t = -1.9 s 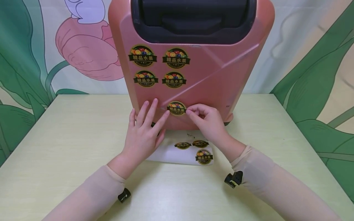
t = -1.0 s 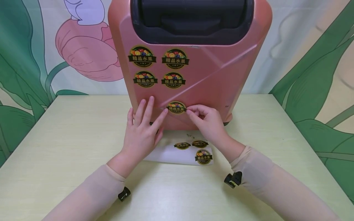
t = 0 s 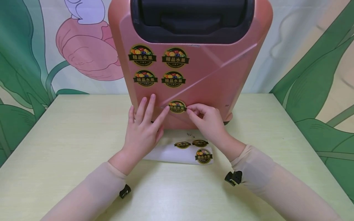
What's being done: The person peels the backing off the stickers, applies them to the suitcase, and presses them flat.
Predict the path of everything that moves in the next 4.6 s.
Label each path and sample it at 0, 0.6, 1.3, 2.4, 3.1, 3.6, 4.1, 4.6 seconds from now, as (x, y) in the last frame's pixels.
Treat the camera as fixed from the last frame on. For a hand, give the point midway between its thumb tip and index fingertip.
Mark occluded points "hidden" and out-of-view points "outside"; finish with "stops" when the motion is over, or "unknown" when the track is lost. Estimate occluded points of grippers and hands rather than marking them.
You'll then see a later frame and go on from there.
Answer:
right hand: (186, 112) (187, 110) (195, 54) (187, 55) (188, 55) unknown

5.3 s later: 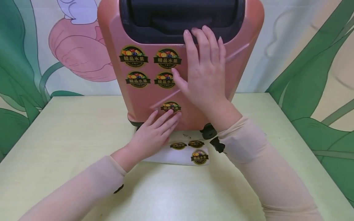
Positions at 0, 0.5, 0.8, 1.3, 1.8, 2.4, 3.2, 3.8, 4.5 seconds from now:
round black and gold fruit sticker: (178, 145) (178, 145) (178, 145) (178, 145) (178, 145) (178, 145) (178, 145) (178, 145) (184, 155)
curled white sticker backing sheet: (173, 153) (173, 153) (173, 153) (173, 153) (173, 153) (173, 153) (173, 153) (173, 153) (169, 167)
left hand: (175, 125) (170, 119) (170, 117) (165, 123) (169, 132) (170, 141) (172, 145) (174, 145) (175, 156)

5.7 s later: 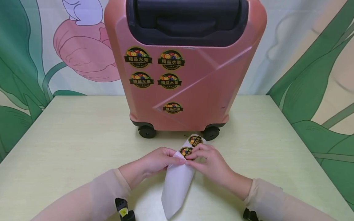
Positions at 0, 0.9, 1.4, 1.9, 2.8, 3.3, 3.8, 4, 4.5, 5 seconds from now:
round black and gold fruit sticker: (186, 152) (188, 153) (193, 154) (191, 148) (192, 145) (193, 144) (192, 136) (192, 134) (191, 123) (188, 101)
curled white sticker backing sheet: (180, 174) (173, 171) (176, 160) stops
left hand: (185, 158) (180, 158) (172, 153) (177, 143) (189, 143) (186, 142) (182, 135) (182, 135) (179, 125) (178, 126)
right hand: (186, 158) (190, 154) (196, 149) (198, 144) (192, 144) (189, 143) (198, 136) (199, 135) (199, 125) (198, 107)

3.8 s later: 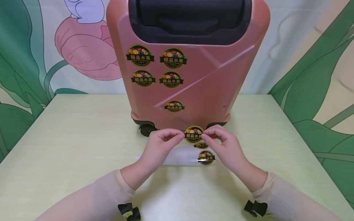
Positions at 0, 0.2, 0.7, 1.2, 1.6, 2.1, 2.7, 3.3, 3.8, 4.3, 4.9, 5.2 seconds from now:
round black and gold fruit sticker: (194, 134) (193, 133) (193, 121) (190, 100) (192, 97) (193, 97) stops
left hand: (184, 134) (183, 134) (181, 124) (179, 125) (179, 119) (180, 119) (181, 117) (182, 115) (182, 113) (181, 113) (183, 110) (185, 105)
right hand: (200, 135) (200, 134) (201, 124) (199, 106) (201, 103) (202, 102) (202, 102) (201, 102) (201, 102) (203, 100) (203, 56) (198, 48)

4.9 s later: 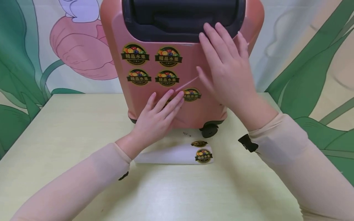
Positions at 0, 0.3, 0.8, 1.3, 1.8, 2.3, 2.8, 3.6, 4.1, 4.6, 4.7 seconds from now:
left hand: (179, 109) (181, 104) (182, 106) (185, 107) (188, 104) (187, 109) (185, 114) (190, 107) (196, 109) (196, 103) (196, 107)
right hand: (198, 55) (193, 47) stops

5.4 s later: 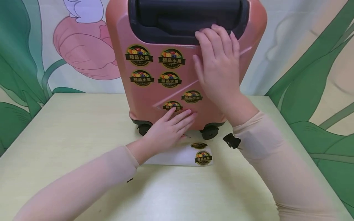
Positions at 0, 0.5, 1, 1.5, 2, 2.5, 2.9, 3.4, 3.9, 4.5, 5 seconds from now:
curled white sticker backing sheet: (175, 155) (175, 155) (175, 155) (175, 155) (175, 155) (176, 159) (173, 156) (170, 154) (167, 152) (167, 150) (167, 148)
left hand: (190, 126) (181, 137) (179, 144) (178, 150) (175, 154) (177, 156) (183, 162) (189, 162) (190, 157) (191, 156) (192, 155)
right hand: (194, 48) (189, 84) (205, 140) (210, 150) (207, 151) (207, 151) (206, 149) (202, 151) (200, 151) (193, 155) (193, 156)

